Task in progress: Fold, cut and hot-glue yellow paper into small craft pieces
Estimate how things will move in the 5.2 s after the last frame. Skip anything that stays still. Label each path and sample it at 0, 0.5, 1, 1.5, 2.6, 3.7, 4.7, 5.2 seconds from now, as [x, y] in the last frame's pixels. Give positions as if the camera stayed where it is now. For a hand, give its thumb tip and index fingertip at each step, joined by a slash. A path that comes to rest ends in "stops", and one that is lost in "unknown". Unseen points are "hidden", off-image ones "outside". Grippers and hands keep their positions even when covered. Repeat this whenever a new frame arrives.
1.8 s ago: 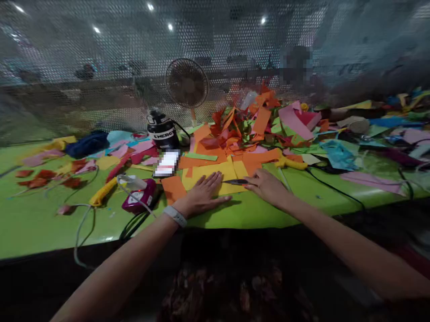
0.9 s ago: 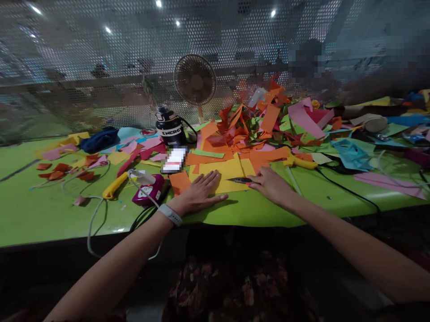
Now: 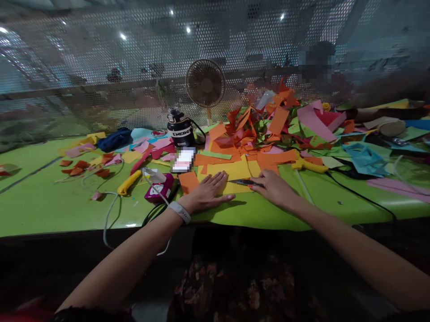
red-handled cutting tool: [245, 182] [243, 182] [240, 183] [242, 183] [236, 183] [234, 185] [233, 186] [227, 195]
left hand: [233, 198]/[229, 176] [224, 199]/[221, 178] [225, 200]/[223, 177] unknown
right hand: [252, 187]/[247, 180] [248, 186]/[244, 181] [248, 188]/[244, 183] [246, 186]/[243, 182] [243, 188]/[239, 183] [238, 191]/[234, 184] [238, 191]/[237, 188] [237, 199]/[231, 195]

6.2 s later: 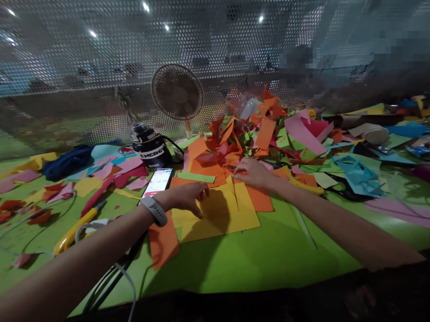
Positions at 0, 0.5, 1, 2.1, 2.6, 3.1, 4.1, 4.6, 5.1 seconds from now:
red-handled cutting tool: [241, 170] [250, 172] stops
small folded yellow paper: [215, 201] [214, 201] [221, 202] [251, 163] stops
yellow paper sheet: [220, 222] [220, 222] [220, 222] [220, 222] [224, 210] [217, 201] [214, 203] [215, 200] [216, 199]
left hand: [203, 218]/[207, 198] [215, 204]/[217, 194] [231, 197]/[225, 201] [222, 199]/[212, 191] [223, 196]/[222, 199] unknown
right hand: [234, 179]/[235, 175] [227, 195]/[230, 191] [247, 190]/[247, 193] [266, 157]/[271, 156] [239, 193]/[231, 192] [233, 210]/[230, 206] [229, 210]/[232, 208] [229, 209]/[231, 208] [243, 205]/[245, 205]

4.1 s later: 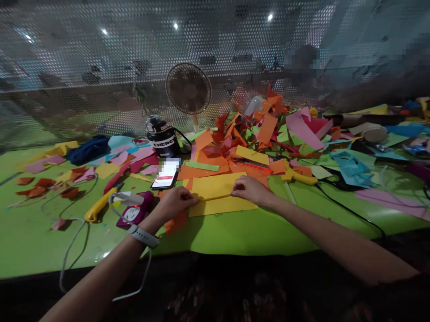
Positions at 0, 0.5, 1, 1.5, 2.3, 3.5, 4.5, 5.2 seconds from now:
left hand: [199, 199]/[191, 203] [242, 220]/[231, 189] [242, 220]/[230, 190] [243, 219]/[231, 190] [244, 218]/[230, 191] [216, 192]/[216, 193] [195, 197]/[196, 199] [253, 212]/[232, 186]
right hand: [231, 194]/[233, 193] [231, 193]/[232, 193] [244, 191]/[246, 191] [239, 190]/[236, 182] [229, 207]/[227, 190] [230, 205]/[229, 189] [229, 205]/[229, 189] [233, 205]/[229, 191]

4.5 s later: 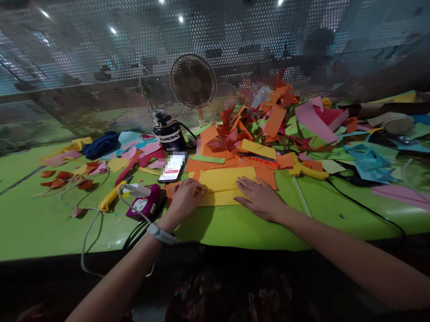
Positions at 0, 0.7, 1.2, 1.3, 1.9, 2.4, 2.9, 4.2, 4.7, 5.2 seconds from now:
left hand: [201, 190]/[202, 193] [258, 206]/[237, 180] [258, 207]/[238, 181] [258, 208]/[237, 181] [247, 214]/[229, 183] [245, 216]/[231, 185] [240, 215]/[228, 187] [219, 216]/[208, 191] [219, 192]/[222, 186] [224, 191]/[225, 193]
right hand: [234, 199]/[234, 184] [238, 199]/[234, 186] [239, 199]/[235, 185] [239, 199]/[235, 185] [236, 199]/[235, 184] [236, 196]/[239, 178] [227, 211]/[228, 186] [258, 199]/[263, 181] [247, 187]/[244, 189] [246, 186]/[245, 189]

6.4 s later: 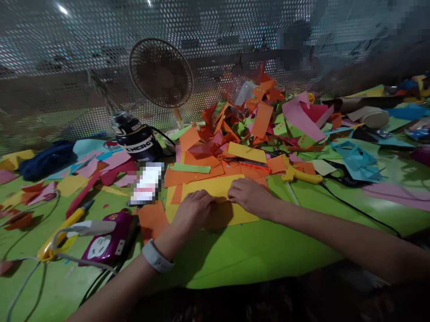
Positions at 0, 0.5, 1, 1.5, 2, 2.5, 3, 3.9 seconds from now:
left hand: [208, 202]/[214, 204] [230, 214]/[228, 194] [244, 226]/[229, 194] [243, 228]/[230, 196] [234, 224]/[226, 195] [238, 224]/[227, 195] [237, 225]/[228, 196] [238, 230]/[225, 197]
right hand: [230, 199]/[231, 199] [232, 196]/[230, 196] [232, 195]/[234, 196] [247, 185]/[245, 186] [222, 222]/[225, 194] [224, 221]/[227, 196] stops

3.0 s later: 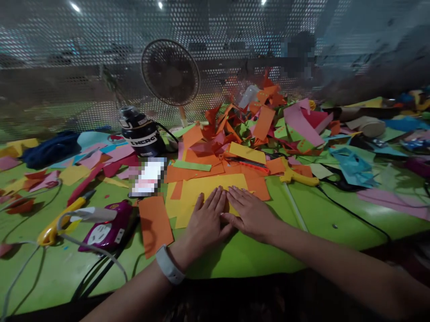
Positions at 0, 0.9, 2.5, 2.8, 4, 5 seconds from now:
yellow paper sheet: [214, 188] [214, 189] [215, 190] [214, 190] [214, 188] [205, 185]
left hand: [235, 221]/[227, 193] [235, 227]/[224, 195] [228, 235]/[214, 195] [227, 235]/[215, 194] [221, 204]/[203, 210] [196, 183]/[188, 202]

